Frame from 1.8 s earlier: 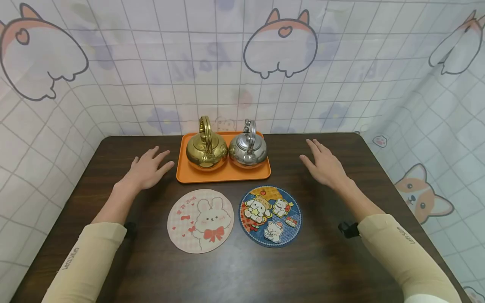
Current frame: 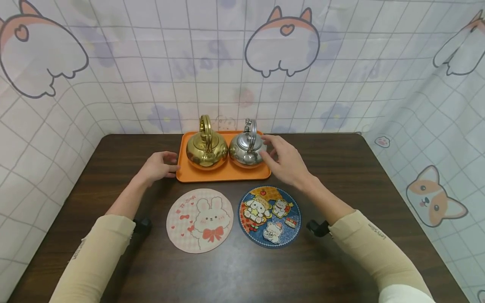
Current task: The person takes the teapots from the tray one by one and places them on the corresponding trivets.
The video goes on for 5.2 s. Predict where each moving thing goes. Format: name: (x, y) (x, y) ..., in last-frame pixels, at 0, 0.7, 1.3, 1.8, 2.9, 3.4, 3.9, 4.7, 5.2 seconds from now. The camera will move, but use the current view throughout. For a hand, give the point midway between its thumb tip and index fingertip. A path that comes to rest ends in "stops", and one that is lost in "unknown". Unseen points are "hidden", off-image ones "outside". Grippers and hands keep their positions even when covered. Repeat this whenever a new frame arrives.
gold teapot: (207, 148) (207, 148) (207, 148) (207, 148) (206, 149) (205, 149) (202, 153) (202, 157) (203, 160)
right hand: (259, 145) (229, 149) (221, 148) (213, 149) (209, 148) (208, 148) (204, 152) (204, 158) (203, 162)

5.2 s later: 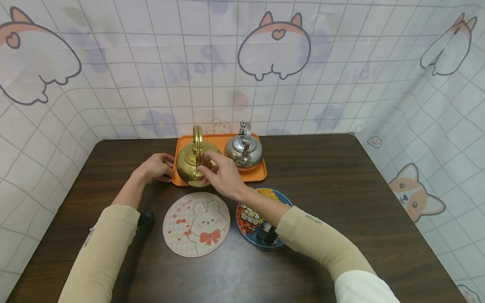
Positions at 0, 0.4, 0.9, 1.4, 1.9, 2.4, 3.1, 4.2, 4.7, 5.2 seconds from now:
gold teapot: (199, 163) (197, 168) (198, 175) (198, 184) (197, 195) (195, 206) (193, 216) stops
right hand: (199, 165) (198, 171) (198, 179) (197, 188) (197, 200) (196, 211) (193, 224) (221, 194) (239, 167) (248, 152)

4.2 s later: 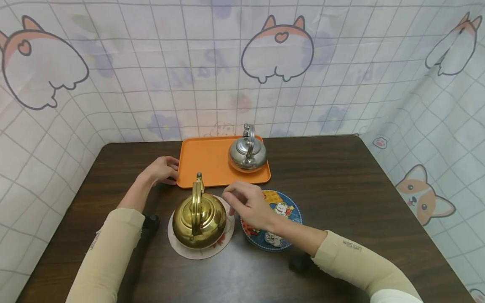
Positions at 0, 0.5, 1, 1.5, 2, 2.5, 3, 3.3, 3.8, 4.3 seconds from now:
right hand: (225, 195) (242, 169) (252, 154) (248, 149) (245, 150) (244, 150) (245, 150) (247, 148) (250, 149) (254, 153)

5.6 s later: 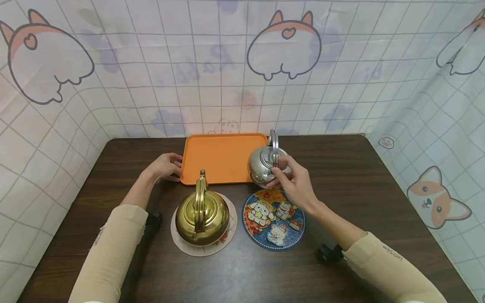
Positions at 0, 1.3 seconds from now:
silver teapot: (271, 166) (277, 185)
right hand: (271, 167) (279, 190)

